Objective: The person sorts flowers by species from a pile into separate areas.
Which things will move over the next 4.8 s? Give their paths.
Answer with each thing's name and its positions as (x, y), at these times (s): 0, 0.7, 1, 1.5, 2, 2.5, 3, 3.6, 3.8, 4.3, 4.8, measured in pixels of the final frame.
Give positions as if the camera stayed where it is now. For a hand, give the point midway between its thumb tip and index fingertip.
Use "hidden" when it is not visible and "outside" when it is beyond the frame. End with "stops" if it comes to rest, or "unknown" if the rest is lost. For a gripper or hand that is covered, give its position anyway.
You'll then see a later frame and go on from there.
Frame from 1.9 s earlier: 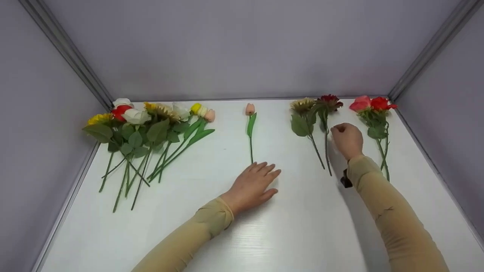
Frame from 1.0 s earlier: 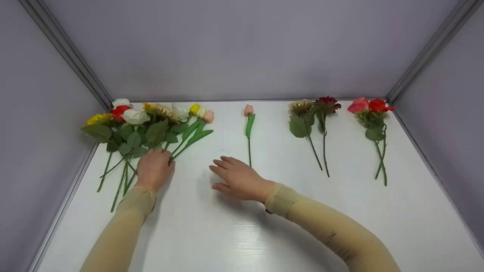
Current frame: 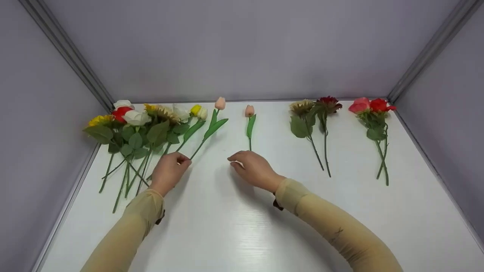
pink tulip: (204, 139) (253, 136) (261, 136) (269, 132) (270, 134) (265, 138) (266, 137) (264, 136) (262, 136) (259, 131) (258, 137)
left hand: (193, 161) (248, 165) (256, 169) (261, 182) (252, 179) (244, 171) (239, 168) (229, 167) (227, 167) (183, 156) (168, 163)
right hand: (231, 161) (255, 140) (260, 141) (268, 138) (270, 135) (266, 139) (266, 139) (263, 138) (263, 139) (252, 136) (203, 172)

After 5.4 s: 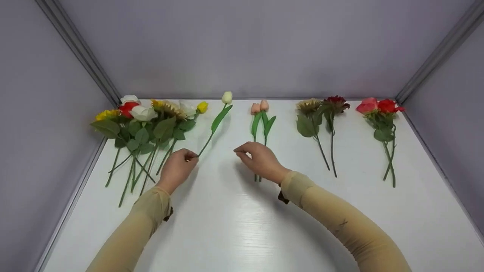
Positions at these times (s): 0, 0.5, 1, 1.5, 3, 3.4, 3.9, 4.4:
white tulip: (211, 134) (261, 133) (277, 133) (275, 134) (269, 137) stops
left hand: (199, 157) (255, 163) (269, 176) (268, 177) (226, 160) (213, 156) (165, 154) (152, 160)
right hand: (236, 152) (263, 135) (276, 134) (274, 138) (270, 137) (271, 137) (269, 140) (266, 136)

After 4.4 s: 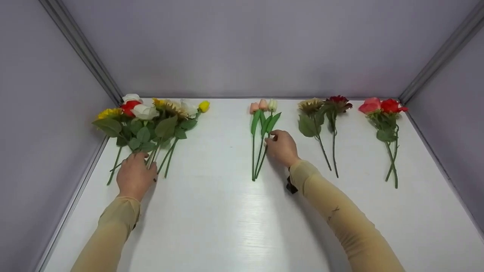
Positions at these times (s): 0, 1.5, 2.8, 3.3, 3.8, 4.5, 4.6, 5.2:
cream sunflower: (164, 132) (217, 130) (285, 121) (301, 118) (342, 125) (334, 132) stops
left hand: (153, 159) (211, 163) (273, 182) (288, 187) (309, 197) unknown
right hand: (267, 136) (240, 148) (279, 135) (299, 130) (339, 131) (333, 140) (333, 139) (340, 122)

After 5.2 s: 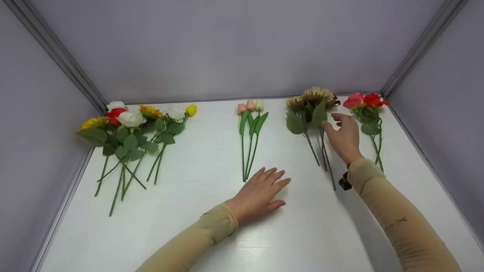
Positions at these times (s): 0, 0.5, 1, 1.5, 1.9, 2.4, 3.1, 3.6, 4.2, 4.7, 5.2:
red rose: (119, 139) (119, 139) (119, 139) (123, 141) (126, 143) (123, 142) (106, 134) (185, 129) (256, 141) (267, 133) (282, 123)
left hand: (286, 188) (198, 150) (118, 155) (127, 160) (129, 160) (125, 157) (115, 146) (189, 143) (255, 162) (262, 182) (279, 177)
right hand: (325, 118) (264, 143) (206, 177) (205, 179) (209, 178) (209, 178) (213, 174) (238, 144) (255, 143) (264, 135) (280, 139)

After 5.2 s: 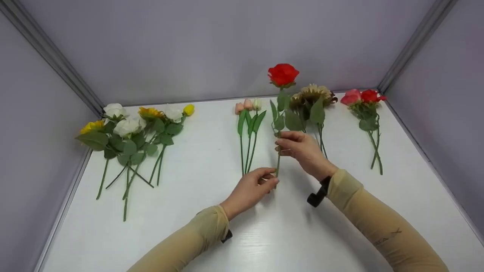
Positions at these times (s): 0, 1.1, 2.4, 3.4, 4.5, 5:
red rose: (280, 121) (371, 128) (370, 123) stops
white rose: (154, 137) (154, 137) (154, 137) (154, 137) (158, 136) (165, 130)
left hand: (278, 174) (320, 206) (272, 165) (145, 155) (143, 156) (161, 145)
right hand: (278, 137) (378, 146) (326, 107) (212, 175) (213, 176) (224, 167)

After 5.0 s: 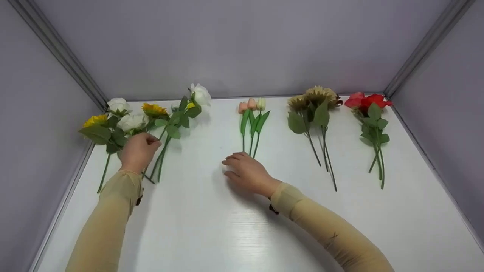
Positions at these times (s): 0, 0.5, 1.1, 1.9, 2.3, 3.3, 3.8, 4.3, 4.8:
white rose: (168, 127) (233, 129) (261, 133) (273, 122) (338, 103) (369, 138) stops
left hand: (163, 142) (229, 152) (257, 167) (273, 174) (300, 191) (320, 205) (320, 206) unknown
right hand: (226, 166) (246, 138) (258, 136) (269, 137) (331, 119) (370, 156) (372, 158) stops

